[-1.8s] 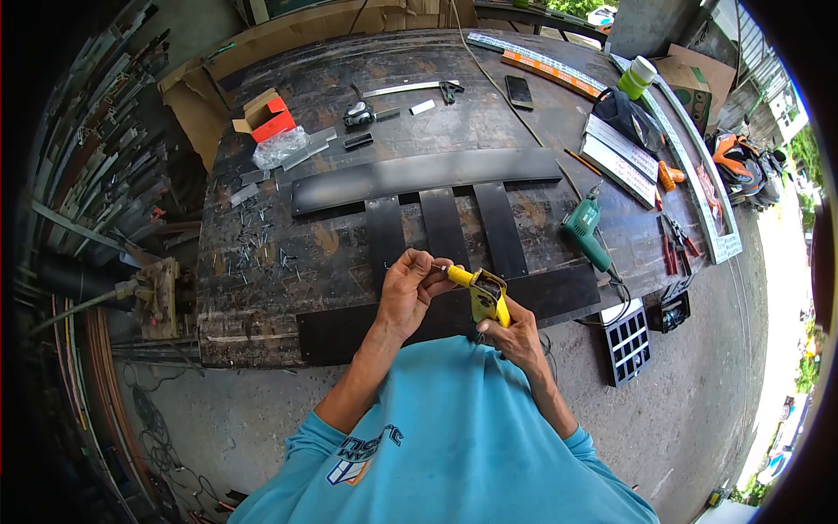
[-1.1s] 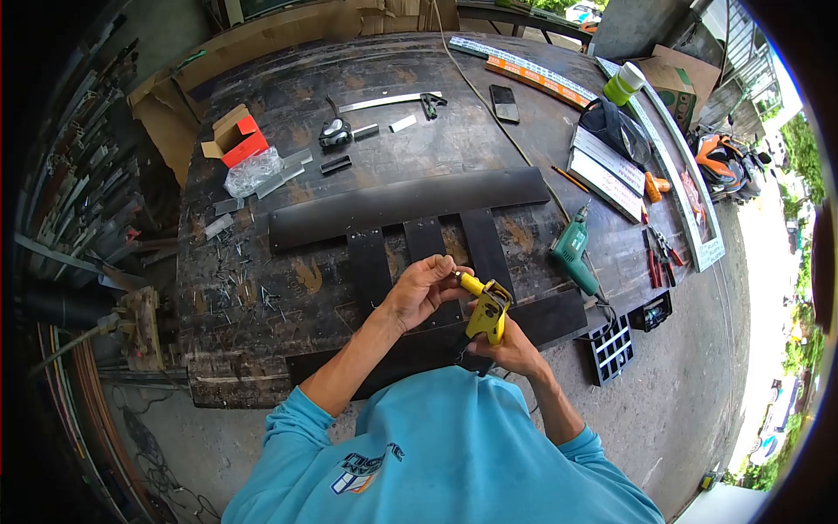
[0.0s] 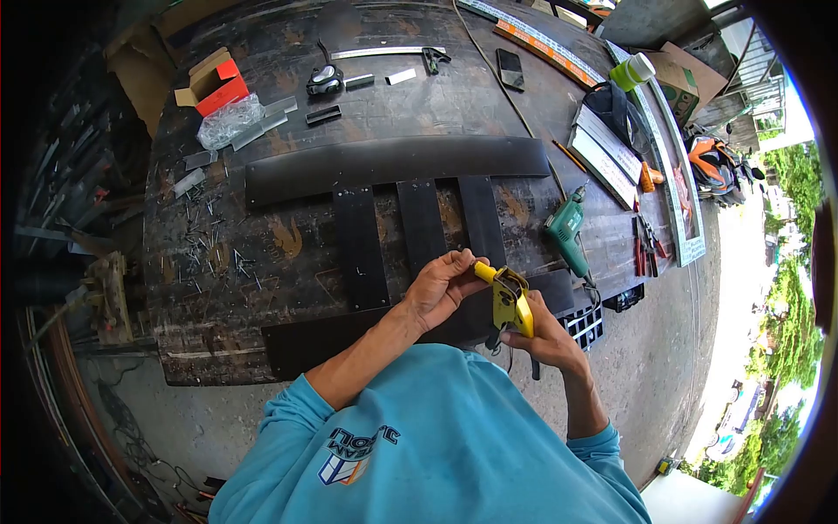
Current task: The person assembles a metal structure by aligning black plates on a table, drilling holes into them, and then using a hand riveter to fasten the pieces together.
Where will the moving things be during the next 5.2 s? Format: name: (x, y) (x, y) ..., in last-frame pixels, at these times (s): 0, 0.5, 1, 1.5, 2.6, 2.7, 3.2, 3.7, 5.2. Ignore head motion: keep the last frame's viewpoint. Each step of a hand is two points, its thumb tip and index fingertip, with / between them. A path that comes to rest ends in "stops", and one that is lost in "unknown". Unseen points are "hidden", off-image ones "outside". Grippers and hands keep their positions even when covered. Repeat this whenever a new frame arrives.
yellow hand riveter: (511, 303) (457, 199) (446, 196) (449, 195) (450, 193) (451, 191) (558, 416) (604, 296) (609, 248)
green electric drill: (567, 229) (567, 229) (567, 229) (567, 229) (567, 229) (567, 229) (567, 229) (567, 229) (542, 175)
left hand: (464, 250)/(474, 259) (419, 210)/(423, 144) (421, 207)/(424, 141) (420, 206)/(423, 141) (490, 262)/(463, 245) (488, 258)/(467, 244) (246, 256)/(241, 248) (246, 272)/(243, 261) (479, 202)/(462, 149)
right hand: (504, 340)/(506, 297) (457, 179)/(456, 167) (438, 194)/(448, 174) (441, 217)/(451, 215) (440, 214)/(447, 212) (443, 208)/(449, 208) (556, 431)/(559, 420) (597, 305)/(609, 295) (570, 214)/(552, 156)

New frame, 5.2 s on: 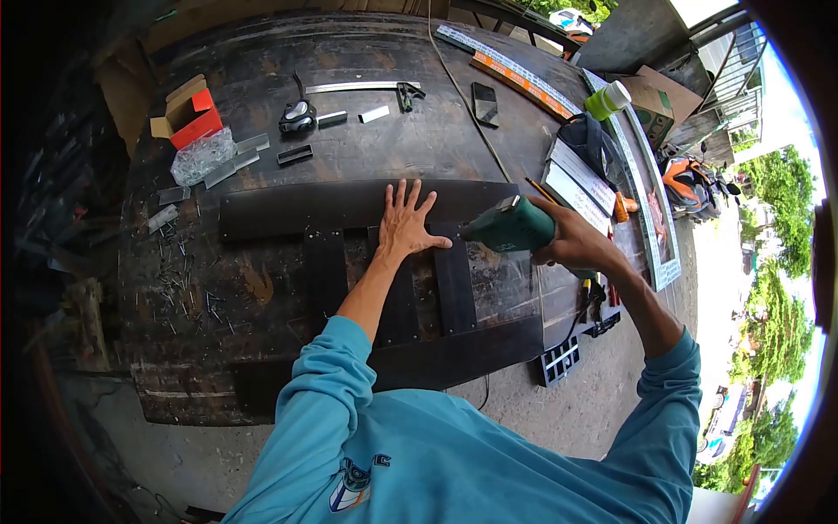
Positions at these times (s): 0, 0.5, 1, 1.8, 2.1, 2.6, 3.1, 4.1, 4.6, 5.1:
green electric drill: (513, 227) (488, 210) (489, 211) (479, 201) (475, 205) (481, 203) (482, 210) (429, 202) (420, 205) (419, 208)
right hand: (542, 267)/(524, 207) (515, 239)/(497, 187) (515, 242)/(497, 188) (508, 219)/(484, 180) (504, 223)/(482, 184) (510, 223)/(485, 180) (507, 233)/(485, 189) (459, 229)/(430, 174) (453, 233)/(422, 179) (452, 234)/(419, 180)

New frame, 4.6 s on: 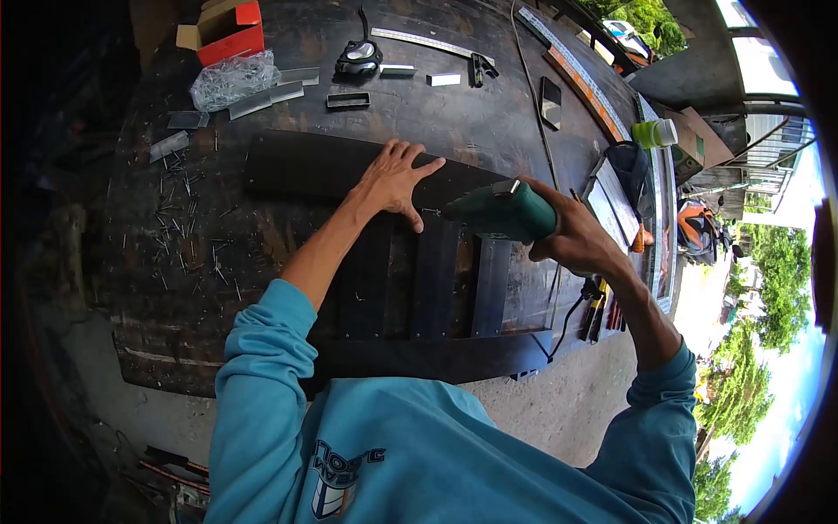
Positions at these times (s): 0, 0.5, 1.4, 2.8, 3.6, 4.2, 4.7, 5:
yellow hand riveter: (598, 296) (598, 296) (598, 296) (598, 296) (598, 296) (598, 296) (634, 330) (639, 365)
green electric drill: (505, 211) (503, 213) (487, 221) (479, 212) (596, 339) (569, 289) stops
left hand: (412, 233)/(442, 160) (413, 233)/(442, 161) (413, 232)/(442, 161) (415, 233)/(440, 160) (268, 172)/(258, 150) (228, 211)/(225, 207) (336, 227)/(329, 213) (476, 280)/(471, 264)
right hand: (539, 256)/(518, 185) (537, 257)/(514, 185) (528, 246)/(496, 188) (512, 259)/(491, 209) (584, 392)/(613, 323) (581, 307)/(594, 305) (632, 348)/(623, 342) (618, 373)/(610, 363)

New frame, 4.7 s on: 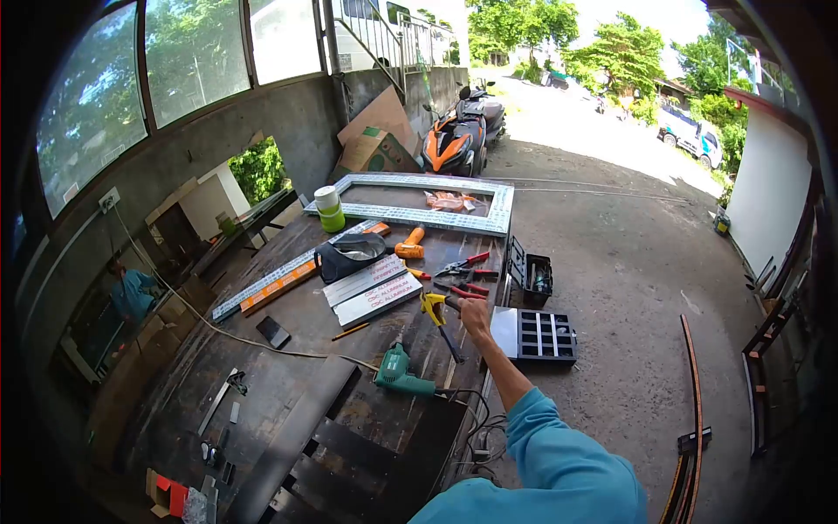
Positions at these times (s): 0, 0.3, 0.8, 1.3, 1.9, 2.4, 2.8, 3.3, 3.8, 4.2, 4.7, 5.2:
yellow hand riveter: (437, 309) (418, 349) (352, 496) (353, 496) (359, 509) outside (360, 499) (325, 489) (298, 469) (298, 467) (297, 470) (337, 461)
small metal rivet: hidden (321, 480) (293, 502) (303, 488) (312, 499) (309, 499) (307, 499) (291, 480) hidden hidden hidden hidden
left hand: (253, 521)/(252, 519) (309, 476)/(306, 471) (278, 478)/(286, 475) (282, 488)/(291, 485) (298, 494)/(308, 485) (312, 514)/(319, 514) (294, 495)/(301, 494) (279, 481)/(295, 473) (334, 494)/(354, 476) (347, 481)/(344, 481) (339, 480)/(331, 478) outside
right hand: (462, 308)/(461, 314) (419, 379)/(420, 378) (367, 519)/(352, 484) (362, 516)/(352, 487) outside/(350, 493) outside/(349, 510) (396, 512)/(348, 482) (328, 505)/(315, 478) (281, 477)/(293, 470) (302, 479)/(305, 465) (303, 487)/(308, 479) (341, 489)/(345, 472)

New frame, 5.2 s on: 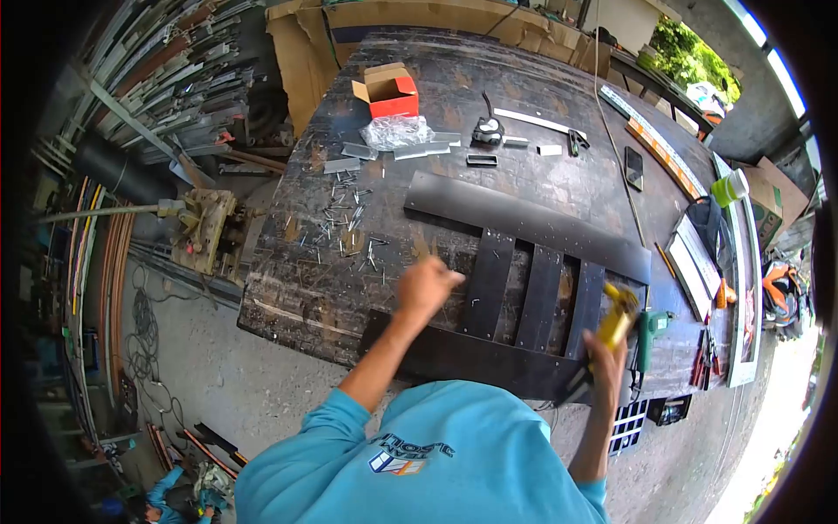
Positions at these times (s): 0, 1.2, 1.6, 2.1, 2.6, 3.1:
yellow hand riveter: (613, 326) (593, 365) (622, 338) (601, 285) (599, 273) (597, 278)
small metal rivet: hidden (589, 314) (627, 285) hidden hidden hidden
left hand: (458, 283)/(442, 279) (586, 291)/(589, 298) (628, 283)/(625, 292) (619, 337)/(581, 310) (602, 333)/(587, 327) (592, 327)/(580, 325)
right hand: (587, 339)/(597, 333) (574, 381)/(581, 359) (601, 351)/(613, 324) (605, 264)/(597, 268) (584, 278)/(590, 268) (589, 288)/(604, 280)

